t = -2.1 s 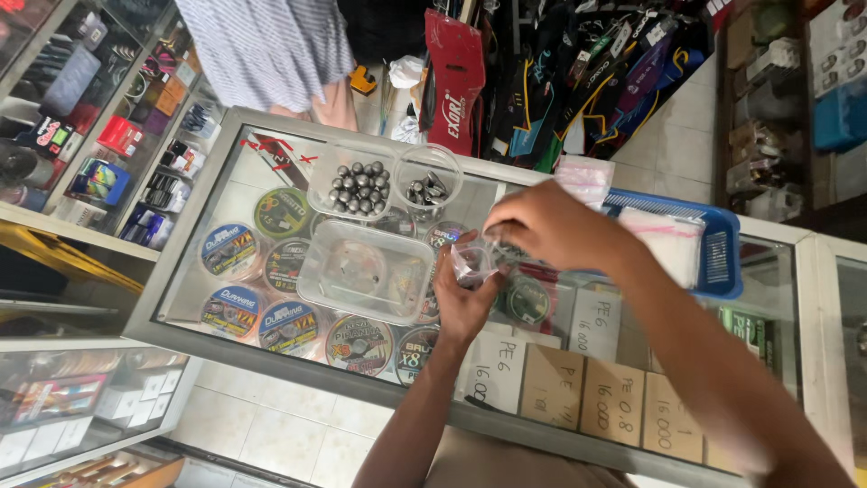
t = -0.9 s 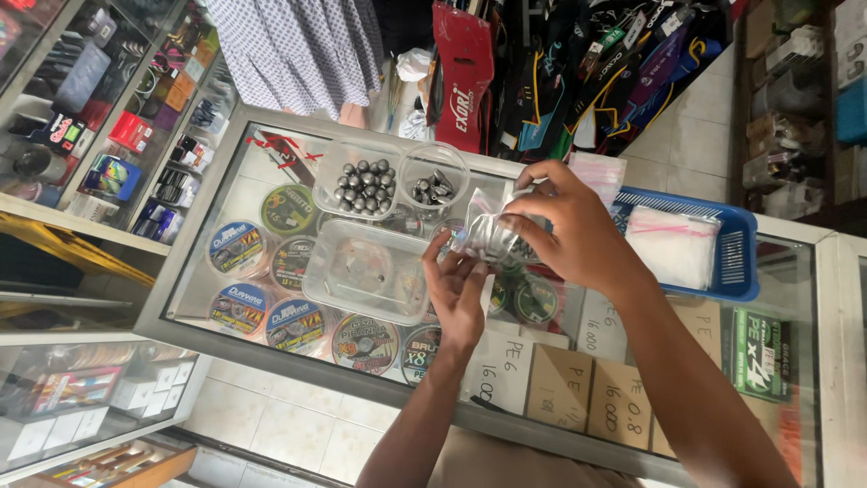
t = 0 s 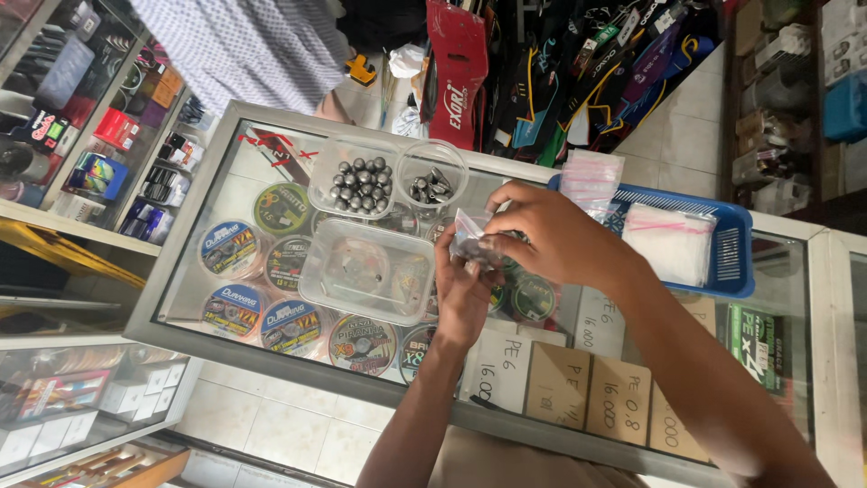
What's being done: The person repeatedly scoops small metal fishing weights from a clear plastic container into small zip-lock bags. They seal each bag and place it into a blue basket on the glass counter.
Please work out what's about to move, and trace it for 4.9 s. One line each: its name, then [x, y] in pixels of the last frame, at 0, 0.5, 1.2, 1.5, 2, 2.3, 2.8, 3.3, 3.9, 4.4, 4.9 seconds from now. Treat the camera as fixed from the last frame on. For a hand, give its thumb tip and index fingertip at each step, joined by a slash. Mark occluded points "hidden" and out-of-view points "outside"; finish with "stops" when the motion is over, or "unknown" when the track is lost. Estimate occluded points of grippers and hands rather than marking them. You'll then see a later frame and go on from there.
small clear zip-lock bag with pink seal: [473, 241] [471, 250] [480, 249] [481, 252] [489, 261] [489, 271] [494, 294] [520, 310] [632, 223] [665, 194] [657, 210]
left hand: [473, 262]/[457, 226] [437, 260]/[461, 235] [472, 255]/[480, 238] [501, 266]/[490, 233] [532, 275]/[493, 233] [527, 278]/[487, 242] [524, 290]/[514, 284] [550, 309]/[535, 304] [635, 261]/[615, 205] [658, 224]/[645, 202] [667, 245]/[648, 227]
right hand: [492, 241]/[483, 239] [524, 244]/[507, 248] [516, 249]/[518, 253] [527, 249]/[535, 250] [507, 243]/[488, 240] [508, 265]/[495, 258] [516, 302]/[487, 287] [538, 307]/[519, 306] [690, 223]/[686, 213] [713, 180]/[720, 162] [697, 197]/[702, 155]

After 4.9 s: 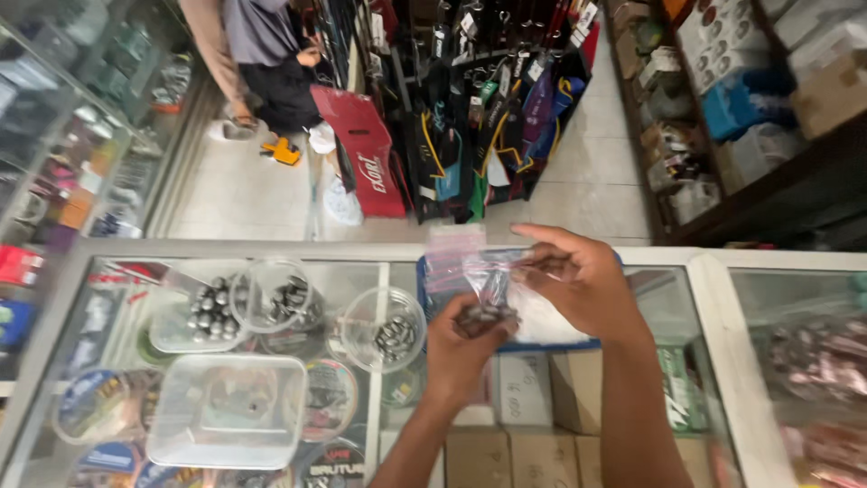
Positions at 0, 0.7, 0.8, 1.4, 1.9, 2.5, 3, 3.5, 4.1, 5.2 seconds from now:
small clear zip-lock bag with pink seal: [492, 291] [497, 287] [490, 294] [490, 299] [489, 303] [493, 303] [496, 305] [497, 305] [458, 299] [455, 300]
left hand: [514, 324]/[494, 306] [491, 309]/[502, 302] [504, 315]/[500, 308] [516, 320]/[501, 309] [516, 322]/[502, 308] [521, 326]/[503, 308] [523, 329]/[508, 310] [523, 328]/[509, 310] [496, 364]/[461, 325] [529, 363]/[506, 328]
right hand: [518, 277]/[514, 231] [518, 267]/[520, 229] [512, 273]/[516, 233] [514, 275]/[518, 241] [509, 286]/[509, 229] [497, 288]/[499, 221] [491, 293]/[494, 213] [488, 301]/[487, 223] [484, 303]/[483, 271] [555, 306]/[561, 278]

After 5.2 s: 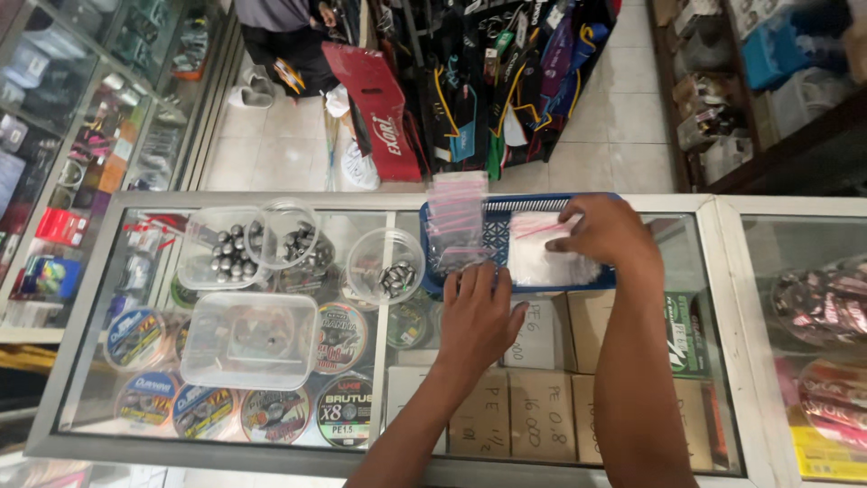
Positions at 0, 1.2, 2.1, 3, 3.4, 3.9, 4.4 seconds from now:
small clear zip-lock bag with pink seal: [545, 247] [520, 246] [424, 308] [443, 347] [434, 351] [430, 357] [406, 342]
left hand: [526, 304]/[503, 269] [518, 301]/[499, 236] [436, 317]/[419, 313] [432, 343]/[429, 341] [427, 347]/[413, 333] [415, 370]/[412, 342] [405, 362]/[407, 364]
right hand: [554, 249]/[561, 223] [559, 247]/[533, 222] [417, 322]/[420, 298] [463, 347]/[447, 352] [458, 351]/[435, 342] [450, 361]/[428, 359] [444, 362]/[422, 365]

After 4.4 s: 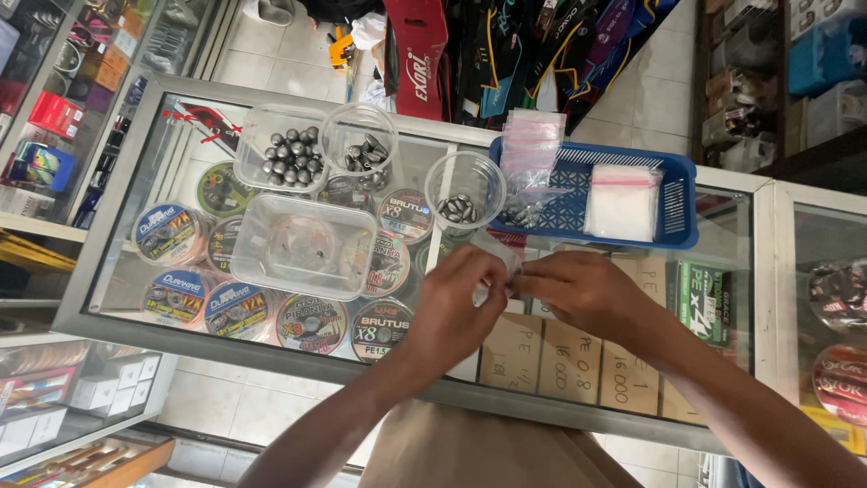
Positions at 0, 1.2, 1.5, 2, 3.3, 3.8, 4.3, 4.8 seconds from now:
small clear zip-lock bag with pink seal: [497, 262] [522, 274] [498, 279] [479, 263] [469, 246] [468, 243] [463, 239] [458, 239]
left hand: [494, 280]/[502, 281] [547, 297]/[530, 224] [521, 299]/[513, 239] [518, 273]/[497, 236] [500, 252]/[477, 232] [496, 244]/[472, 231] [496, 242]/[471, 226] [478, 231]/[463, 231]
right hand: [528, 287]/[509, 287] [521, 298]/[519, 294] [499, 304]/[480, 291] [482, 306]/[469, 284] [460, 201]/[463, 209] [452, 181]/[462, 187] [467, 197]/[485, 201] [475, 235]/[474, 239]

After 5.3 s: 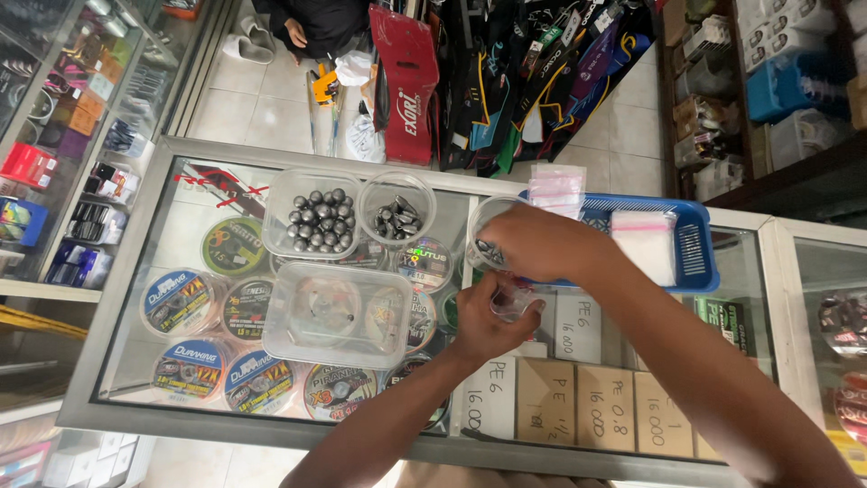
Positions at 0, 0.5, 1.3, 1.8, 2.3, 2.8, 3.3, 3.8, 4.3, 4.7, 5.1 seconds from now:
left hand: [539, 300]/[509, 295] [536, 297]/[509, 294] [531, 292]/[506, 285] [532, 294]/[500, 291] [523, 295]/[495, 292] [519, 296]/[480, 296] [456, 267]/[446, 280] [475, 299]/[494, 281] [551, 335]/[485, 258] [538, 307]/[497, 282] [527, 295]/[483, 288]
right hand: [502, 246]/[491, 258] [505, 269]/[516, 262] [515, 259]/[517, 258] [522, 272]/[496, 269] [518, 304]/[497, 290] [502, 313]/[496, 302] [503, 325]/[518, 294] [556, 292]/[552, 276] [556, 307]/[547, 271] [517, 333]/[513, 297] [526, 310]/[513, 292]

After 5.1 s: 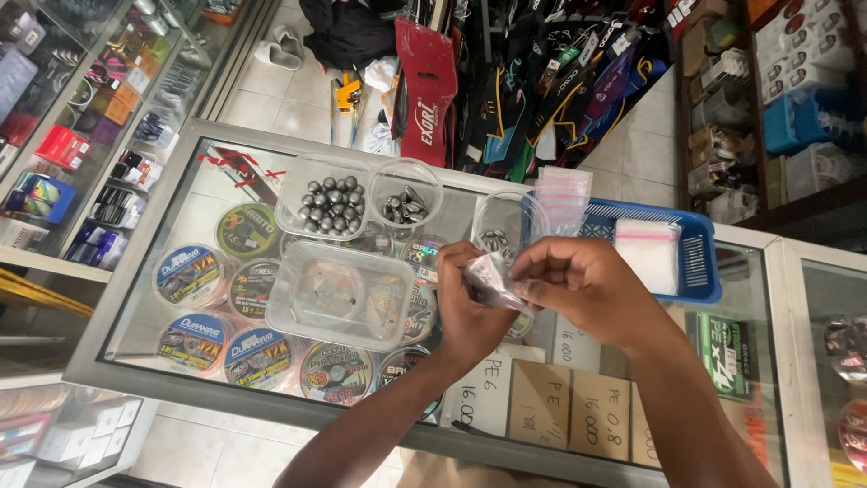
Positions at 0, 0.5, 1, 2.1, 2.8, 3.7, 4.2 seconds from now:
left hand: [524, 279]/[482, 269] [512, 271]/[473, 266] [511, 277]/[510, 273] [531, 301]/[484, 245] [528, 299]/[481, 228] [544, 323]/[522, 255] [543, 313]/[528, 276]
right hand: [521, 291]/[510, 273] [511, 307]/[497, 270] [528, 289]/[548, 261] [539, 271]/[524, 272] [524, 296]/[524, 297] [521, 317]/[571, 311] [545, 313]/[528, 323]

